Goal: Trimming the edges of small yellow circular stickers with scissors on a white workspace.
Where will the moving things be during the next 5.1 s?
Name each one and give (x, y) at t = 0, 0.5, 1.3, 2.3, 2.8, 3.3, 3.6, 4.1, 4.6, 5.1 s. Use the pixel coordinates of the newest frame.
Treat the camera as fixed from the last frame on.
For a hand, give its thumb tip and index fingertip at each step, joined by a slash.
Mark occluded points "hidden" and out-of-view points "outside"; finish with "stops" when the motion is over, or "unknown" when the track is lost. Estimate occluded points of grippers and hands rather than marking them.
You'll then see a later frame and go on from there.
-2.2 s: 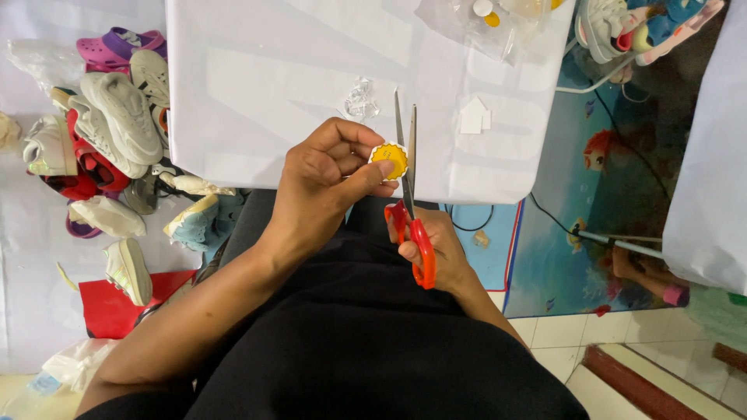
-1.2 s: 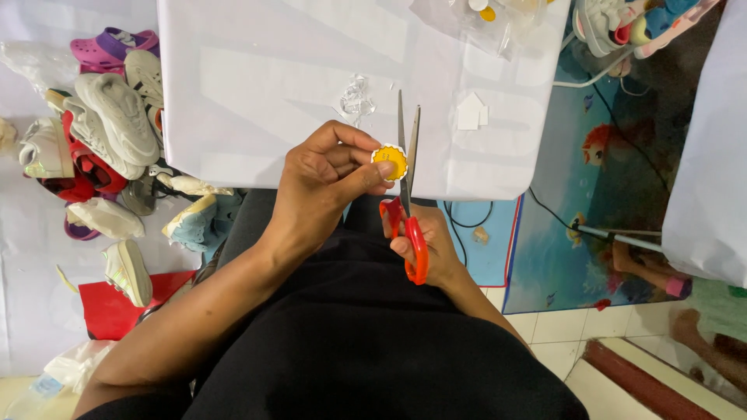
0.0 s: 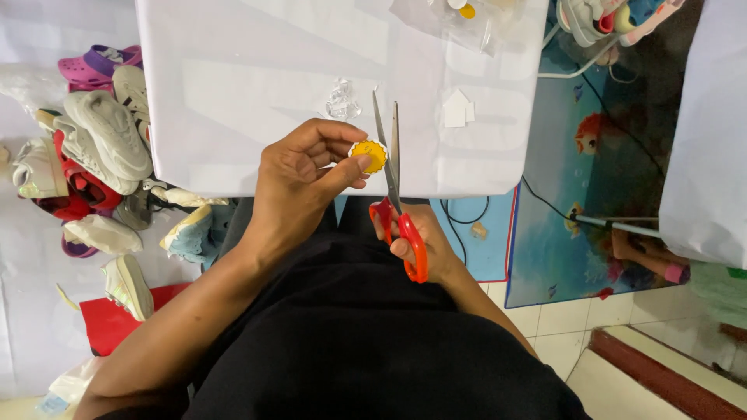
right hand: (387, 246)/(379, 241) (382, 247)/(378, 242) (382, 250)/(381, 245) (386, 251)/(381, 245) (383, 251)/(374, 239) (384, 247)/(376, 244) (386, 243)/(379, 246) (379, 240)/(382, 250) stops

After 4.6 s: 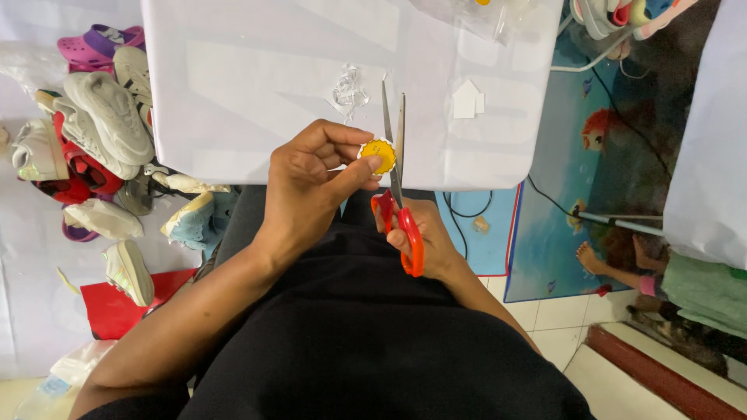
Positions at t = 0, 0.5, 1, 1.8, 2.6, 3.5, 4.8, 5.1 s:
left hand: (378, 161)/(370, 137) (375, 151)/(373, 128) (371, 148)/(373, 125) (369, 151)/(368, 127) (374, 157)/(374, 136) (368, 141)/(373, 119) (370, 150)/(366, 135) (370, 149)/(367, 135)

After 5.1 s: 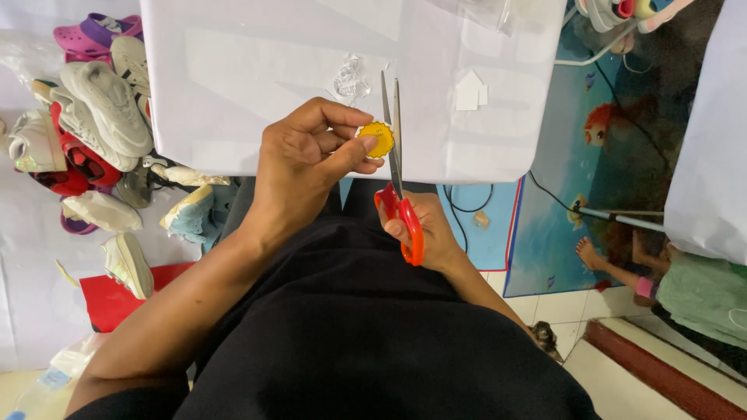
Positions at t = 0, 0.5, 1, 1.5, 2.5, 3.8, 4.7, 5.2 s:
right hand: (384, 223)/(387, 233) (384, 221)/(388, 231) (395, 227)/(391, 234) (388, 226)/(390, 232) (373, 243)/(393, 233) (393, 251)/(383, 231) stops

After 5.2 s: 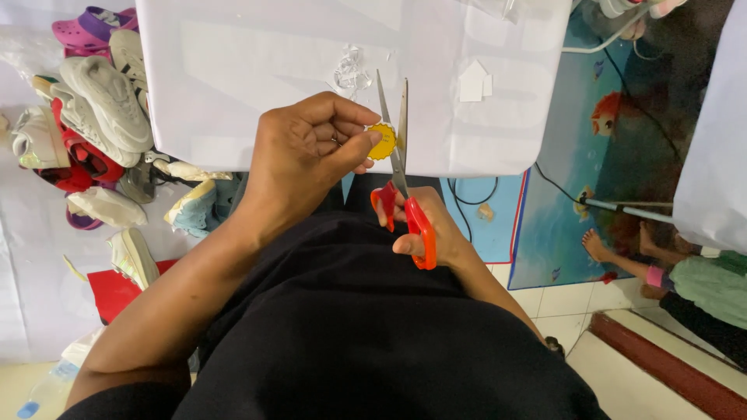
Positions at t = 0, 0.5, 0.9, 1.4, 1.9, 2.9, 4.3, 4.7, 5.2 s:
right hand: (395, 247)/(385, 227) (388, 239)/(387, 224) (390, 227)/(386, 223) (389, 219)/(392, 226) (403, 224)/(387, 227) (393, 235)/(385, 224) (383, 227)/(392, 226) (387, 226)/(386, 224) (390, 222)/(382, 224)

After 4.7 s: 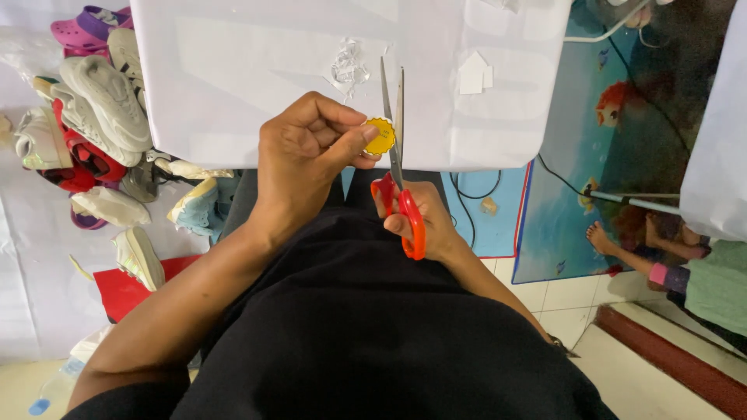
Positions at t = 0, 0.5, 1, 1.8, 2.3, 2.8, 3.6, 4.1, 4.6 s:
left hand: (373, 129)/(363, 125) (373, 133)/(364, 130) (369, 121)/(364, 116) (378, 129)/(375, 109) (376, 129)/(374, 107) (375, 134)/(372, 109) (377, 134)/(366, 115) (376, 132)/(374, 108) (373, 133)/(377, 111)

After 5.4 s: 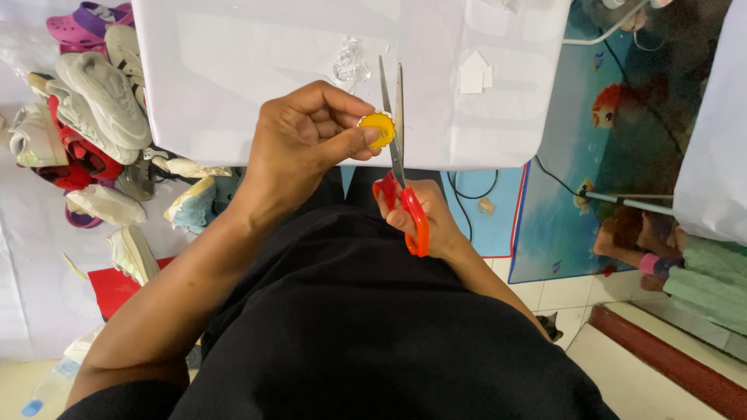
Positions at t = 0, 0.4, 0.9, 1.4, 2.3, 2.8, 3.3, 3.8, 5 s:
red-handled scissors: (399, 173) (401, 170) (402, 168) (404, 168) (404, 175) (401, 176) (393, 167) (383, 166) (413, 175)
yellow scalloped round sticker: (377, 129) (379, 128) (375, 122) (379, 128) (377, 129) (379, 132) (322, 123) (338, 129) (394, 134)
left hand: (376, 134)/(371, 115) (378, 135)/(371, 115) (376, 123)/(372, 109) (380, 129)/(378, 114) (377, 130)/(380, 111) (374, 131)/(377, 113) (323, 118)/(311, 100) (340, 133)/(326, 114) (398, 139)/(387, 119)
right hand: (387, 214)/(389, 221) (385, 212)/(393, 221) (399, 212)/(389, 221) (403, 212)/(388, 222) (405, 222)/(389, 221) (383, 225)/(399, 219) (389, 228)/(406, 219) (379, 221)/(396, 218) (390, 214)/(409, 225)

